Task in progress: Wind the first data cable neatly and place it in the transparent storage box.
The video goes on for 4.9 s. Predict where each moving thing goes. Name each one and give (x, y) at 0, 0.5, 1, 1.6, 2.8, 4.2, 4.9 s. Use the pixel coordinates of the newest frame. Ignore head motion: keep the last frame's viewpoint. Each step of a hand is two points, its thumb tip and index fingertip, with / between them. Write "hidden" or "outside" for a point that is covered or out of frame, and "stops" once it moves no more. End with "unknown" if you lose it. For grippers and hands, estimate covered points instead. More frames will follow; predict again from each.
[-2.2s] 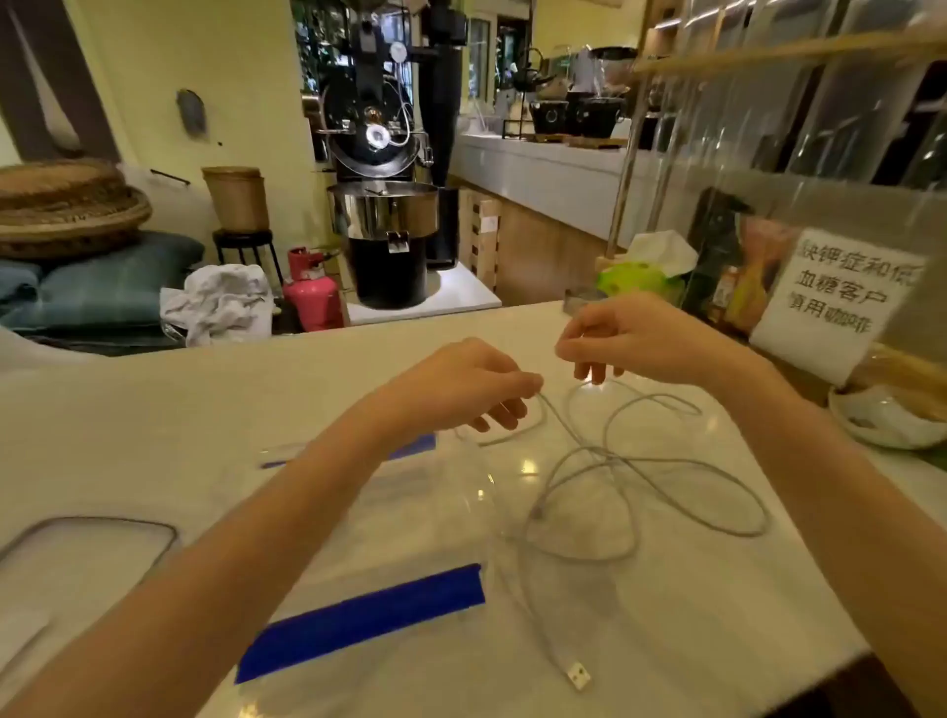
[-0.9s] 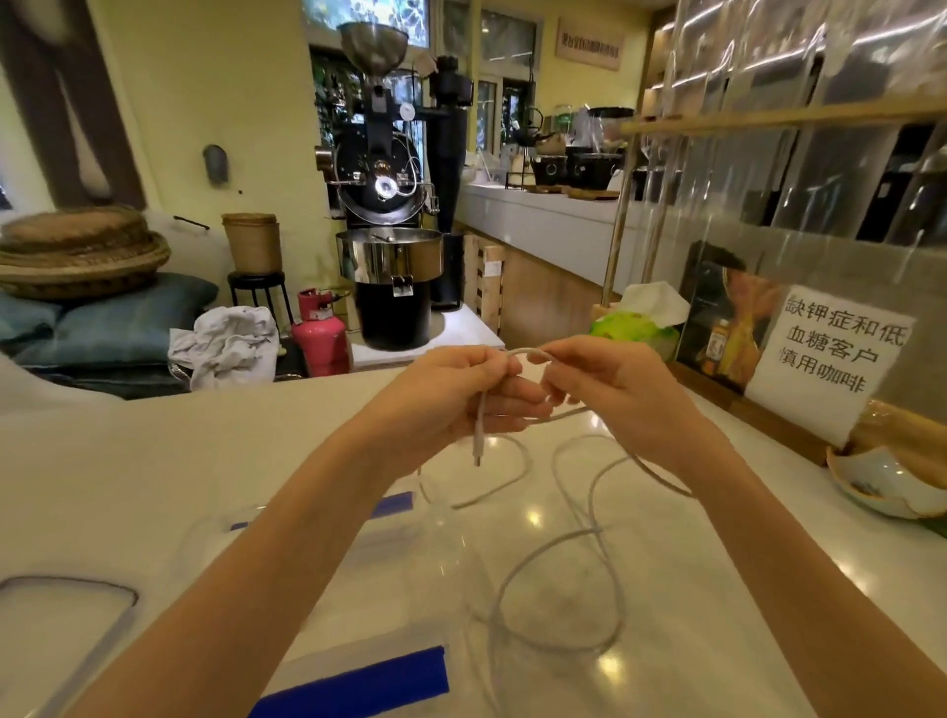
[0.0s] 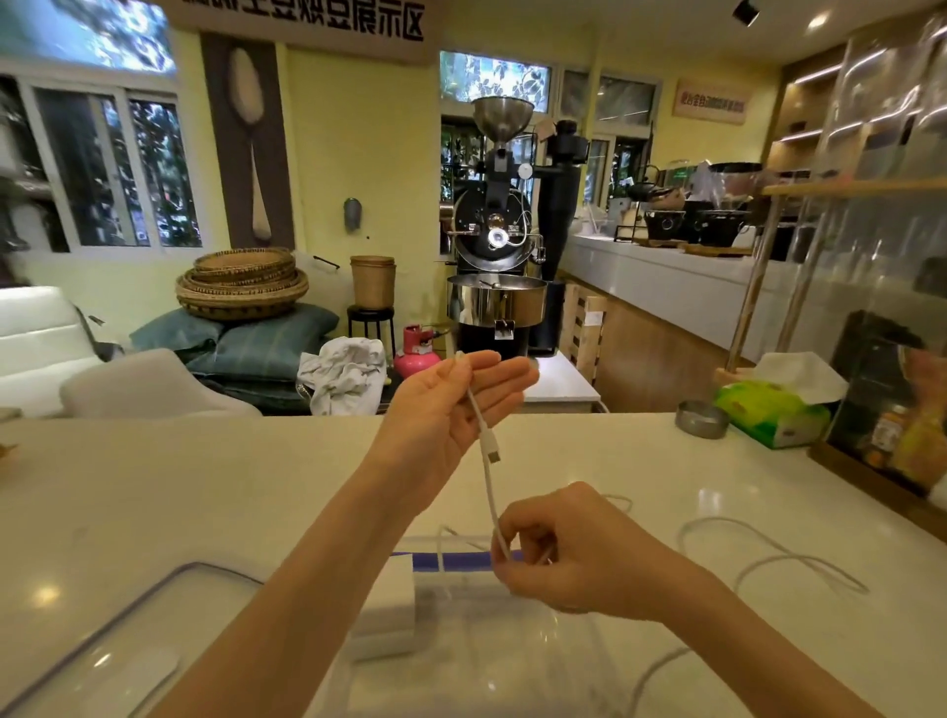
white data cable with small connectors: (493, 496) (517, 511) (500, 468) (506, 448) (391, 475) (417, 460) (420, 427)
left hand: (465, 355)/(507, 355) (518, 433)/(542, 470) (481, 441)/(486, 472) (454, 450)/(457, 481) (381, 375)/(410, 373) (426, 390)/(450, 411) (422, 379)/(477, 419)
right hand: (481, 562)/(483, 559) (535, 454)/(525, 453) (503, 418)/(491, 377) (522, 386)/(517, 382) (390, 543)/(433, 563) (441, 458)/(438, 453) (460, 387)/(435, 378)

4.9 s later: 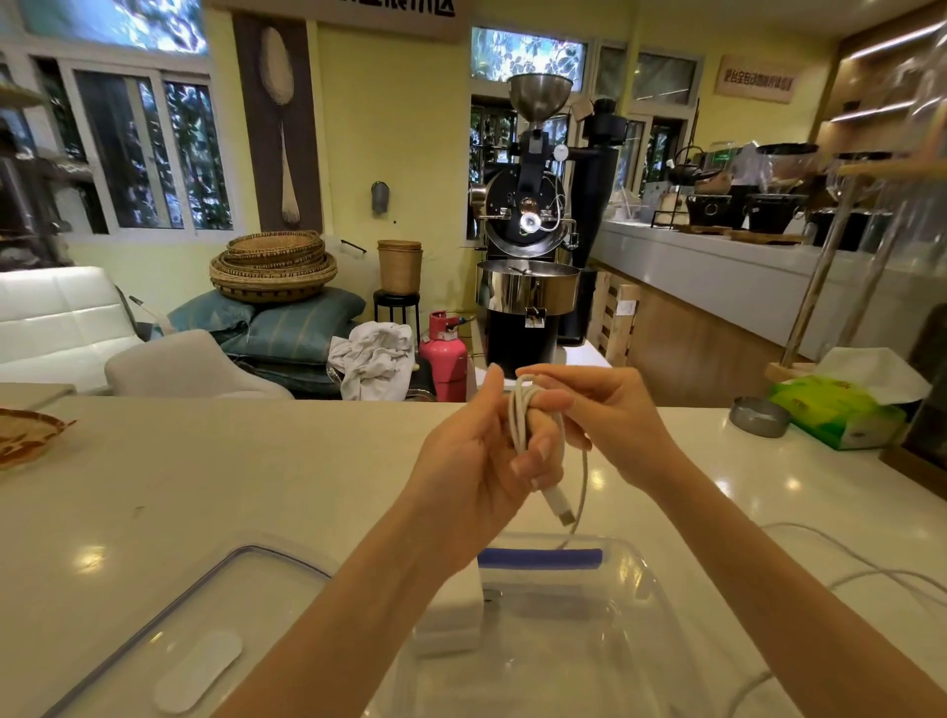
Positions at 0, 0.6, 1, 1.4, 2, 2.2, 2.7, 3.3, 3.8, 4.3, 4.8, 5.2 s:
white data cable with small connectors: (527, 422) (455, 392) (504, 428) (512, 391) (469, 401) (496, 431) (518, 457) (535, 449) (530, 447) (522, 453) (524, 450) (532, 443)
left hand: (507, 368)/(577, 414) (450, 325)/(486, 345) (514, 375)/(553, 436) (484, 330)/(518, 363) (480, 360)/(506, 376) (515, 409)/(527, 442) (522, 396)/(548, 455) (531, 454)/(536, 452) (510, 431)/(532, 453) (504, 444)/(521, 463) (513, 438)/(532, 451) (511, 434)/(536, 441)
right hand: (542, 377)/(515, 367) (491, 463)/(465, 459) (523, 393)/(515, 374) (534, 384)/(507, 386) (505, 501)/(472, 486) (521, 452)/(497, 463) (536, 414)/(507, 392) (551, 414)/(530, 401) (552, 414)/(535, 440) (548, 421)/(527, 420) (539, 432)/(539, 406) (560, 414)/(521, 437)

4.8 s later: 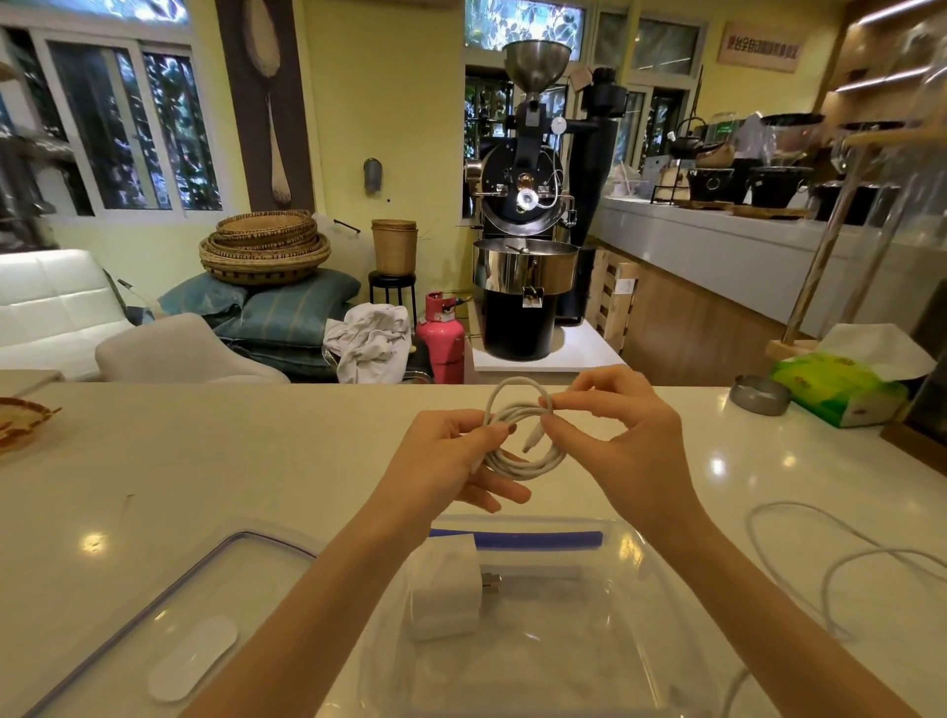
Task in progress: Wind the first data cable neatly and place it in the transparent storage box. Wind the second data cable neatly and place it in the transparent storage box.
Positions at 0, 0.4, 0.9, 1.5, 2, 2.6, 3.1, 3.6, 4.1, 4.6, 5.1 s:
white data cable with small connectors: (522, 434) (531, 426) (517, 413) (522, 443) (574, 538) (596, 603) (592, 610) stops
white data cable with USB-A plug: (843, 560) (843, 560) (843, 560) (843, 560) (843, 560) (843, 560) (843, 560) outside outside (884, 534) (683, 496)
left hand: (511, 421)/(531, 434) (509, 417)/(535, 424) (493, 407)/(521, 415) (494, 426)/(521, 440) (564, 520)/(574, 542) (552, 581)/(553, 590) (573, 577)/(564, 563) (784, 640)/(775, 618) (800, 531)/(836, 561) (643, 430)/(709, 444) (623, 387)/(668, 382)
right hand: (538, 415)/(538, 388) (560, 395)/(519, 420) (564, 437)/(538, 431) (585, 459)/(566, 480) (585, 526)/(592, 525) (597, 539)/(595, 533) (617, 513)/(611, 514) (794, 653)/(761, 634) (861, 476)/(835, 466) (728, 385)/(717, 380) (596, 465)/(594, 480)

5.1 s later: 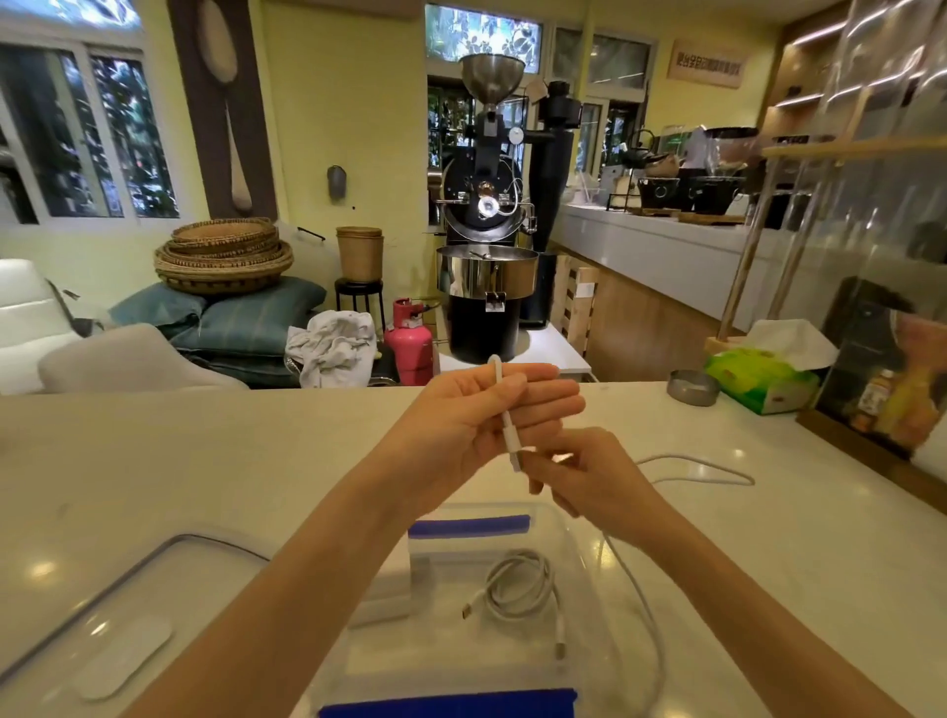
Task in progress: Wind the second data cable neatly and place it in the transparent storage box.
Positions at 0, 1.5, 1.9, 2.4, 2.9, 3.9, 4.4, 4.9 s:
white data cable with USB-A plug: (525, 456) (452, 429) (448, 424) (455, 446) (443, 465) (417, 408) (421, 467) (391, 425)
left hand: (523, 375)/(562, 370) (486, 376)/(524, 402) (454, 336)/(488, 352) (487, 379)/(513, 401) (496, 396)/(547, 461) (419, 348)/(458, 354) (497, 422)/(502, 483) (463, 376)/(463, 414)
right hand: (513, 450)/(508, 463) (506, 390)/(482, 386) (483, 466)/(454, 436) (493, 445)/(492, 448) (504, 399)/(499, 374) (457, 506)/(466, 491) (485, 461)/(477, 456) (482, 385)/(476, 406)

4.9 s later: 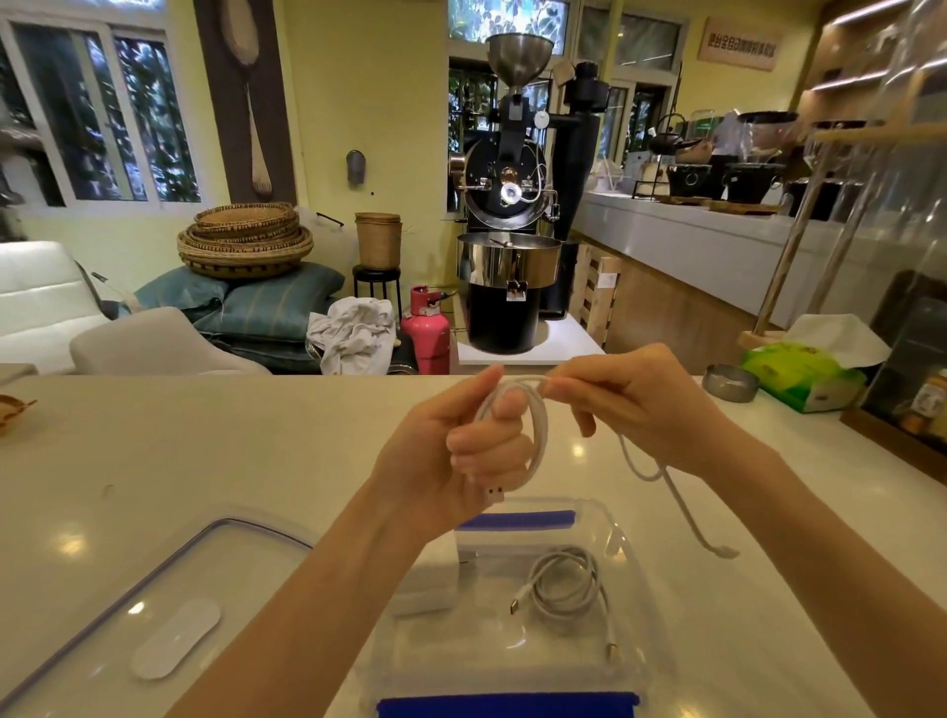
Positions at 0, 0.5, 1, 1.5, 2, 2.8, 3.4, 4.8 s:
white data cable with USB-A plug: (518, 426) (482, 373) (513, 414) (544, 459) (485, 426) (452, 387) (465, 428) (518, 443)
left hand: (531, 370)/(537, 410) (445, 308)/(472, 307) (523, 347)/(553, 383) (544, 431)/(532, 492) (489, 396)/(509, 455) (415, 298)/(450, 306) (478, 373)/(504, 400) (516, 428)/(518, 416)
right hand: (548, 379)/(533, 400) (509, 433)/(493, 412) (507, 453)/(538, 477) (541, 399)/(569, 438) (601, 357)/(583, 353) (532, 447)/(543, 456) (506, 486)/(498, 468) (535, 423)/(521, 419)

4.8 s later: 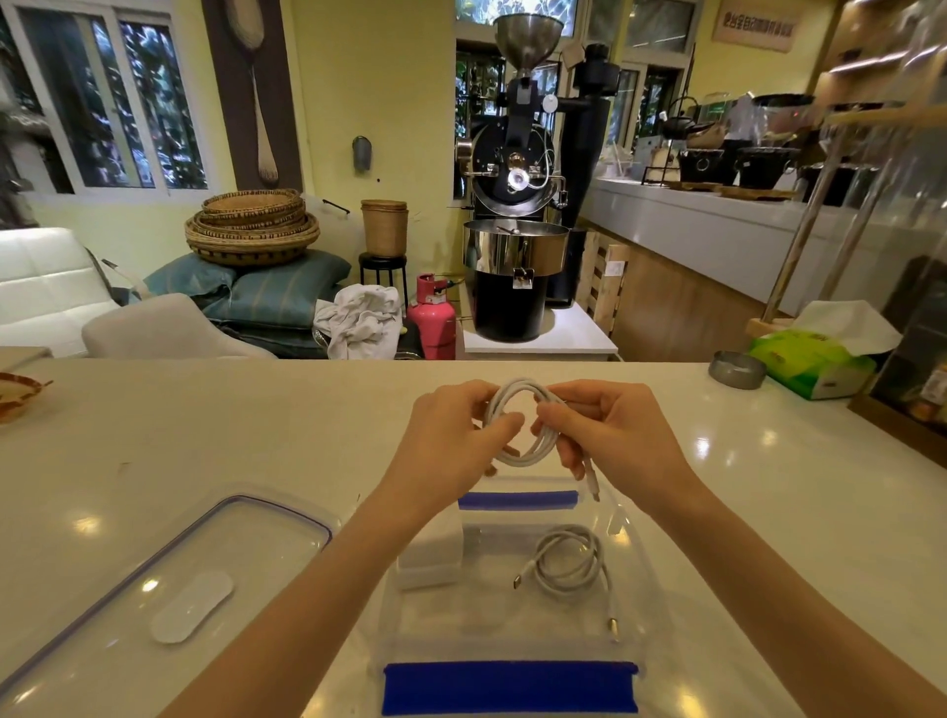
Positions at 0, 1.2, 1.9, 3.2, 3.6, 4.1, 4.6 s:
white data cable with USB-A plug: (522, 422) (520, 438) (518, 411) (505, 411) (501, 467) (479, 482) (481, 486)
left hand: (520, 407)/(522, 396) (507, 403)/(527, 432) (495, 382)/(523, 399) (473, 374)/(507, 391) (477, 428)/(506, 455) (455, 442)/(485, 464) (462, 437)/(487, 463)
right hand: (539, 403)/(526, 398) (562, 384)/(551, 389) (520, 398)/(531, 383) (566, 452)/(541, 454) (534, 450)/(513, 480) (505, 469)/(487, 510) (506, 482)/(504, 514)

